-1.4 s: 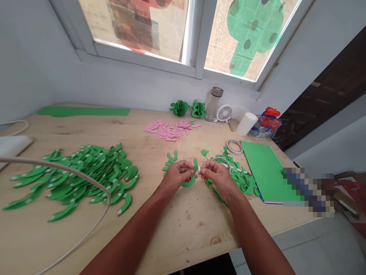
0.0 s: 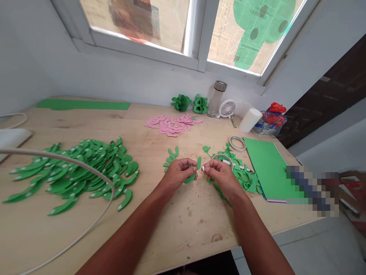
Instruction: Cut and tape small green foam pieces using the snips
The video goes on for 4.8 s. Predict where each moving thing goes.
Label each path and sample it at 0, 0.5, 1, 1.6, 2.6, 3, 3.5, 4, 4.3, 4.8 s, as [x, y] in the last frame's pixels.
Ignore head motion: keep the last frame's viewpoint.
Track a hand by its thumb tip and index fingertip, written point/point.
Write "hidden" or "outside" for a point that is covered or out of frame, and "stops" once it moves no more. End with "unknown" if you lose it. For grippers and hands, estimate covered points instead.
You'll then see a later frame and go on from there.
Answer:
left hand: [200, 169]/[199, 169] [202, 173]/[202, 171] [202, 173]/[203, 172] [202, 177]/[203, 175] [203, 171]/[202, 176] [202, 171]/[198, 173] [199, 171]/[201, 172] [200, 172]/[202, 176] [200, 172]/[202, 177] [198, 174]/[201, 180]

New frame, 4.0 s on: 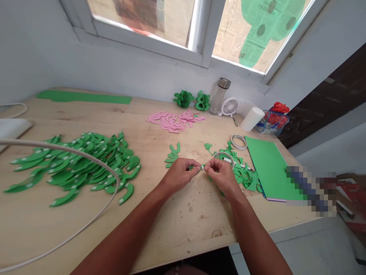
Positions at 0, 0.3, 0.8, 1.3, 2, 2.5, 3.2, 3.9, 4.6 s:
left hand: [202, 168]/[204, 172] [203, 169]/[204, 174] [200, 171]/[203, 176] [199, 169]/[201, 174] [204, 165]/[204, 171] [206, 167]/[206, 170] [199, 164]/[196, 168] [201, 163]/[199, 165] [199, 166]/[198, 169]
right hand: [205, 169]/[206, 171] [206, 170]/[206, 171] [206, 171]/[205, 172] [206, 171]/[205, 172] [210, 161]/[211, 156] [207, 165]/[210, 155] [216, 158]/[217, 153] [203, 167]/[205, 169] [202, 169]/[204, 172]

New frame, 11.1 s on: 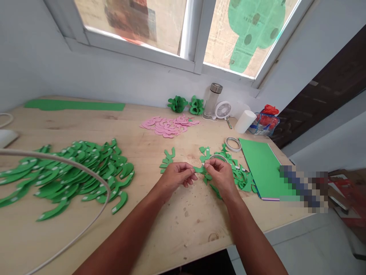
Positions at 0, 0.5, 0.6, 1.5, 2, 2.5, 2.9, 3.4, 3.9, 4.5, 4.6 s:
curved green foam piece: [202, 166] [200, 166] [200, 166] [199, 166] [199, 164] [198, 163] [199, 162] [198, 160] [199, 159] [204, 158] [203, 160]
right hand: [205, 165]/[204, 167] [207, 165]/[204, 166] [204, 166]/[201, 167] [201, 168]/[197, 170] [200, 168]/[196, 171] [199, 169]/[196, 173] [198, 169]/[196, 172] [198, 169]/[194, 171] [203, 167]/[200, 163] [205, 162]/[205, 167] [204, 162]/[205, 168]

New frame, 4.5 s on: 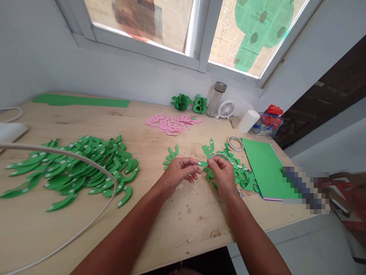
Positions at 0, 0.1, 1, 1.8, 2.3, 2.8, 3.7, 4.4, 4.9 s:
curved green foam piece: [208, 157] [207, 158] [207, 162] [206, 168] [205, 167] [204, 166] [203, 160] [195, 164] [194, 166]
left hand: [200, 168]/[201, 168] [201, 167]/[200, 170] [204, 169]/[200, 176] [208, 178]/[207, 157] [206, 173]/[207, 160] [202, 164]/[205, 160] [200, 164]/[200, 161] [198, 161]/[194, 161] [197, 161]/[192, 159]
right hand: [208, 160]/[208, 166] [208, 161]/[208, 166] [212, 158]/[211, 164] [208, 160]/[211, 167] [208, 160]/[213, 170] [208, 160]/[214, 171] [203, 165]/[203, 168] [216, 159]/[214, 159] [232, 159]/[229, 159]

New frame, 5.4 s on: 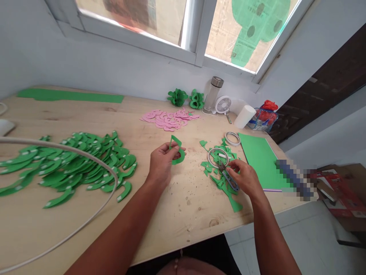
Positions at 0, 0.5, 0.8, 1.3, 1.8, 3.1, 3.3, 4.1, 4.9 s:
curved green foam piece: [180, 153] [184, 154] [193, 160] [191, 160] [192, 161] [192, 161] [192, 160] [188, 172] [184, 184]
blue-handled snips: [228, 177] [226, 172] [225, 171] [235, 151] [237, 142] [233, 156] [235, 153] [213, 144] [202, 145]
thin white tape roll: [218, 158] [218, 158] [218, 158] [218, 158] [218, 158] [218, 158] [218, 158] [203, 157] [189, 153]
left hand: [182, 146]/[178, 147] [186, 151]/[183, 150] [195, 159]/[194, 158] [195, 157]/[192, 158] [195, 157]/[193, 158] [197, 157]/[192, 159] [197, 156]/[192, 158] [200, 157]/[192, 159] [195, 152]/[197, 148]
right hand: [228, 168]/[228, 168] [225, 175]/[228, 174] [225, 175]/[228, 178] [230, 153]/[228, 155] [234, 143]/[232, 148] [231, 158]/[230, 160] [231, 155]/[230, 158] [212, 149]/[212, 153] [203, 150]/[200, 153]

